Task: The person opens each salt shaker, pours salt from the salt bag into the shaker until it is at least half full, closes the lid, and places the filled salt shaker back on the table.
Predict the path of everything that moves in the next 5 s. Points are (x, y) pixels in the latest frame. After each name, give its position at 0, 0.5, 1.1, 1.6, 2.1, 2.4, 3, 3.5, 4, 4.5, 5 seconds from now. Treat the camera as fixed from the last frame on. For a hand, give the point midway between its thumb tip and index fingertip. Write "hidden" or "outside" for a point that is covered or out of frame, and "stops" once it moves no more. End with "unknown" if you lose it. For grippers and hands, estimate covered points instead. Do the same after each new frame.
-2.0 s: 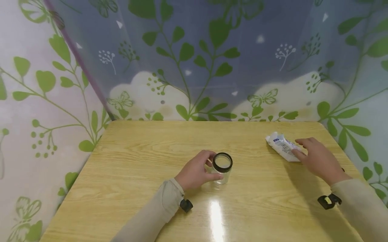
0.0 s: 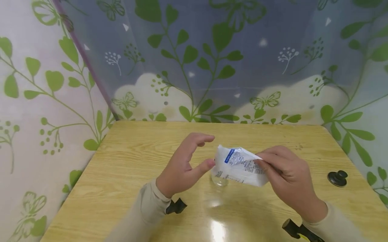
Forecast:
white plastic salt bag: (242, 166) (236, 181) (248, 164) (244, 148) (257, 143) (255, 143) (262, 138) (258, 139) (253, 140) stops
left hand: (214, 147) (231, 166) (234, 150) (232, 138) (244, 133) (241, 134) (244, 136) (237, 141) (231, 146) (227, 149) (228, 150)
right hand: (253, 159) (240, 167) (226, 202) (213, 175) (228, 148) (230, 145) (242, 137) (247, 136) (243, 138) stops

